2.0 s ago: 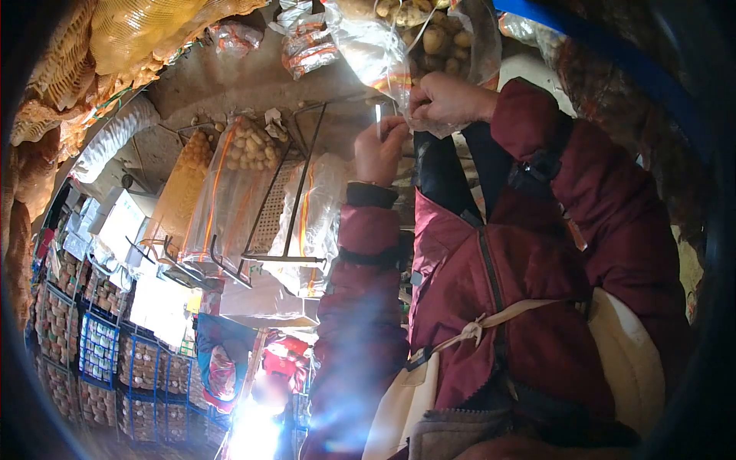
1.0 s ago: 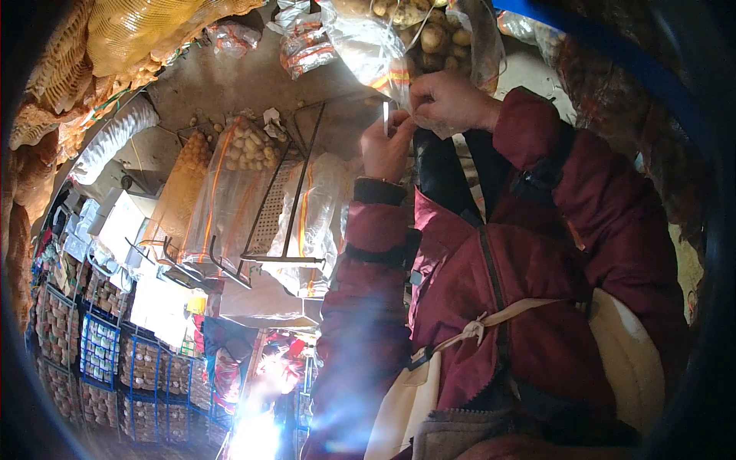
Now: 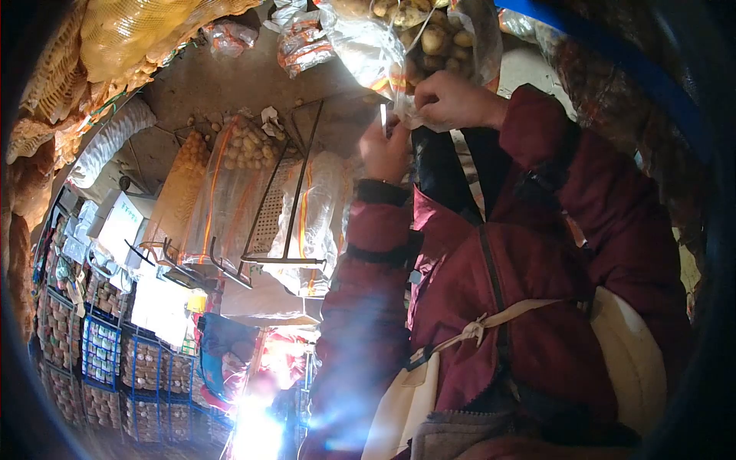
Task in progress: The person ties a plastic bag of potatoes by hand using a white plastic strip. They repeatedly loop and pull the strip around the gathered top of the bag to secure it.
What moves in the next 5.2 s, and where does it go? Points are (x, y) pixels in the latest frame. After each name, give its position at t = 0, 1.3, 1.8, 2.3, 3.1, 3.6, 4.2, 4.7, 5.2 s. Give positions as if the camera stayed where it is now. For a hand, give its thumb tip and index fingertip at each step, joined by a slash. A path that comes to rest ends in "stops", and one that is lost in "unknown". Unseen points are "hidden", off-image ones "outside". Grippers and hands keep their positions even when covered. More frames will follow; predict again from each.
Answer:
clear plastic bag of potatoes: (414, 40) (414, 45) (415, 45) (418, 45) (425, 48) (426, 49) (421, 51) (421, 52) (427, 51)
white plastic strip: (384, 117) (379, 121) (400, 120) (392, 122) (388, 131) (390, 132) (382, 132) (383, 128) (381, 117)
left hand: (402, 123)/(406, 123) (406, 125)/(407, 124) (414, 118)/(413, 122) (403, 120)/(402, 120) (408, 127)/(411, 127) (409, 128)/(412, 127) (405, 129)/(406, 126) (403, 131)/(403, 129) (397, 141)/(395, 142)

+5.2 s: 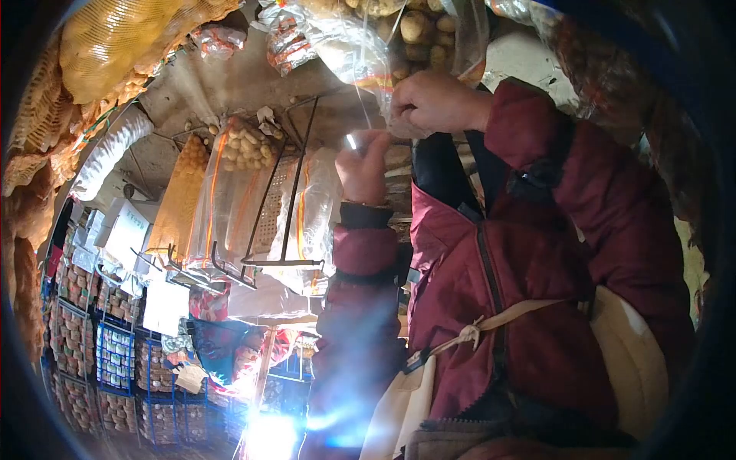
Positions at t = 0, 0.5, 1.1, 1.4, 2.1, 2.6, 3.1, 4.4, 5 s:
clear plastic bag of potatoes: (400, 38) (432, 47) (432, 47) (432, 47) (432, 47) (432, 47) (432, 47) outside (418, 1)
white plastic strip: (365, 113) (375, 157) (440, 71) (408, 165) (550, 114) (355, 199) (295, 168) (471, 30) (446, 22)
left hand: (383, 137)/(382, 137) (354, 189)/(356, 188) (383, 176)/(378, 163) (417, 214)/(409, 206) (431, 139)/(452, 37) (328, 220)/(343, 230) (285, 183)/(297, 194) (468, 82)/(466, 83) (473, 50)/(459, 57)
right hand: (407, 115)/(404, 112) (411, 163)/(422, 173) (496, 143)/(509, 166) (492, 119)/(479, 154) (552, 113)/(555, 156) unknown

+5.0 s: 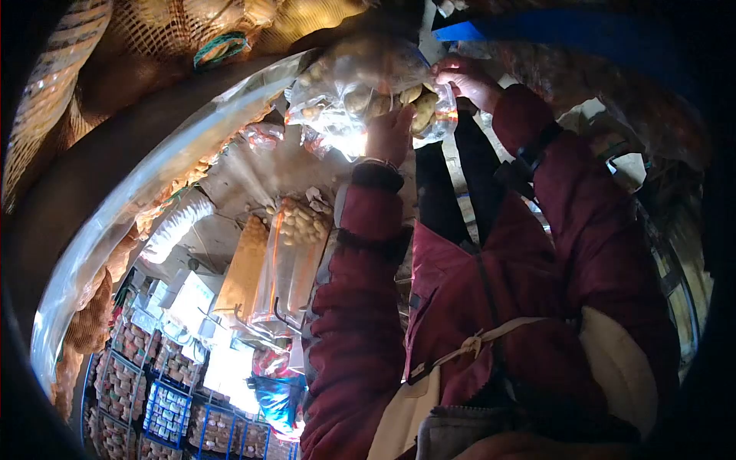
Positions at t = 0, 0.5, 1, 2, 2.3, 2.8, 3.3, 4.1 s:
white plastic strip: (391, 101) hidden hidden (434, 89) (431, 90) (440, 89) stops
left hand: (412, 114)/(410, 120) (434, 117)/(430, 129) (425, 122)/(434, 118) (437, 95)/(434, 92) (430, 95)/(434, 97) (439, 96)/(437, 92) (441, 102)/(441, 100) (427, 93)/(430, 93)
right hand: (437, 78)/(432, 72) (438, 78)/(435, 76) (443, 77)/(437, 73) (441, 93)/(428, 81) (435, 87)/(430, 84) (447, 95)/(442, 88) (447, 97)/(442, 90) (447, 81)/(448, 84)

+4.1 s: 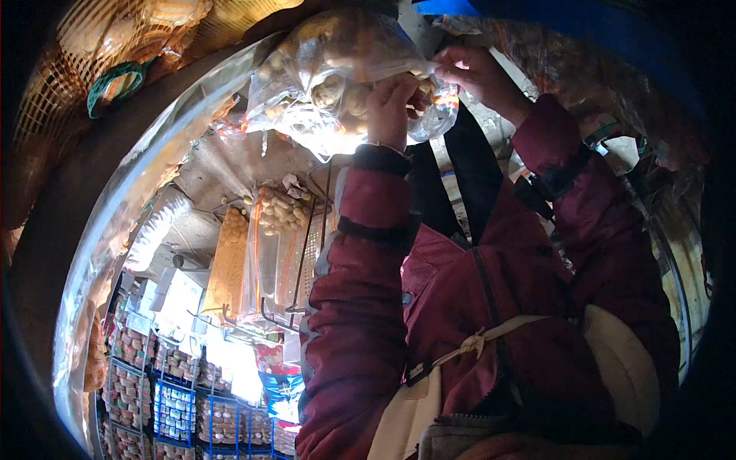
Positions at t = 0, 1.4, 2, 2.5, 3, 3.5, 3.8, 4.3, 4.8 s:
clear plastic bag of potatoes: (345, 80) (341, 78) (341, 84) (337, 86) (339, 90) (333, 94) (336, 94) (345, 92) (362, 114)
white plastic strip: (430, 71) (418, 103) (419, 149) (430, 107) (438, 74) (427, 124) (454, 112) (480, 79) (493, 83)
left hand: (413, 83)/(416, 82) (405, 81)/(418, 82) (411, 143)/(415, 135) (415, 112)/(437, 106) (430, 146)/(443, 164) (285, 125)/(264, 132) (280, 144)/(279, 160) (231, 108)/(269, 107) (240, 168)/(274, 180)
right hand: (438, 69)/(439, 72) (421, 111)/(416, 105) (430, 158)/(439, 177) (399, 150)/(416, 154) (441, 41)/(460, 63) (404, 146)/(416, 147) (431, 116)/(436, 123) (454, 76)/(431, 87) (466, 101)/(477, 119)

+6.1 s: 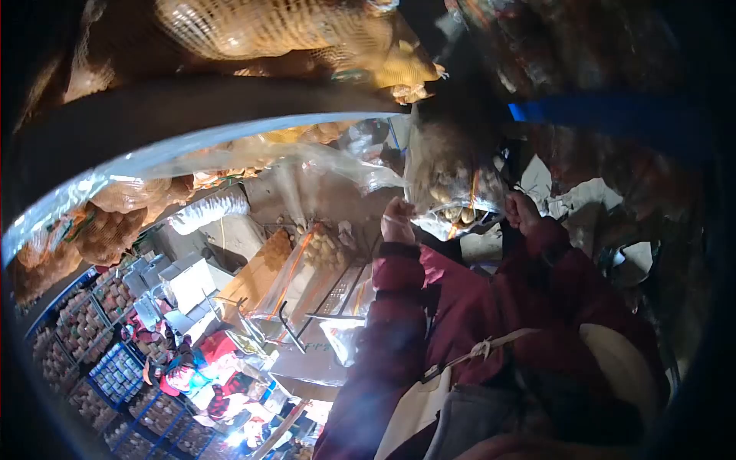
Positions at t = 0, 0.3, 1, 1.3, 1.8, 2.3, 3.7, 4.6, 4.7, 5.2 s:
clear plastic bag of potatoes: (455, 178) (459, 190) (450, 180) (444, 166) (437, 156) (424, 156) (412, 142) (417, 138) stops
white plastic strip: (517, 190) (519, 155) (508, 175) (535, 154) (521, 144) (470, 150) (496, 151) (467, 131) (468, 128) (479, 144)
left hand: (400, 198)/(402, 206) (418, 215)/(419, 221) (396, 199)/(403, 206) (379, 181)/(386, 189) (374, 169)/(378, 166) (366, 169)/(363, 161) (464, 139)/(479, 147) (465, 156)/(466, 148) (461, 159)/(461, 147) (452, 152)/(457, 151)
right hand: (506, 189)/(514, 202) (501, 161)/(510, 177) (509, 173)/(518, 187) (517, 163)/(529, 180) (498, 144)/(491, 153) (491, 139)/(483, 145) (503, 148)/(510, 163) (479, 101)/(479, 118) (482, 88)/(485, 107) (505, 131)/(502, 144)

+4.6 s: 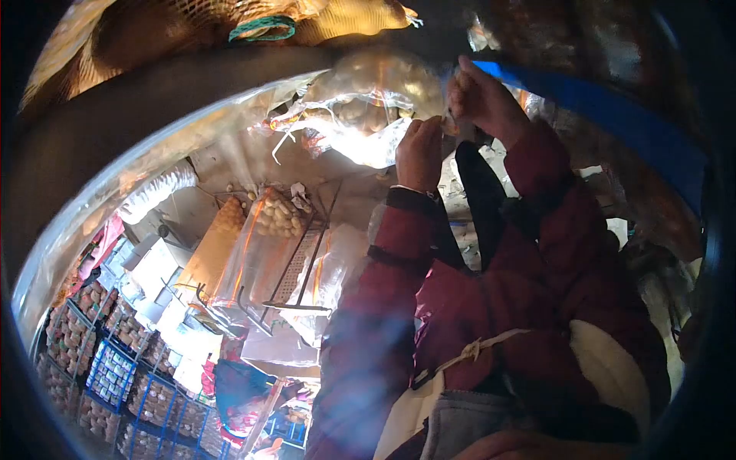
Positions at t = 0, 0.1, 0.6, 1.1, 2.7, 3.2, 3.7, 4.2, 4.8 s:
clear plastic bag of potatoes: (374, 106) (373, 103) (376, 98) (368, 102) (360, 107) (364, 108) (360, 107) stops
white plastic strip: (446, 101) (446, 97) (456, 112) hidden (370, 131) (425, 101) (428, 143) (415, 86) (410, 114)
left hand: (439, 131)/(442, 120) (433, 133)/(434, 118) (422, 125)/(428, 124) (453, 119)/(453, 115) (397, 158)/(402, 164) (434, 123)/(440, 132) (424, 118)/(419, 120) (427, 121)/(420, 120) (416, 128)/(419, 125)
right hand: (466, 62)/(465, 85) (471, 44)/(474, 70) (491, 99)/(486, 114) (410, 181)/(410, 173) (368, 143)/(378, 140) (429, 76)/(439, 86) (489, 85)/(490, 82) (410, 120)/(401, 111) (412, 110)/(415, 108)

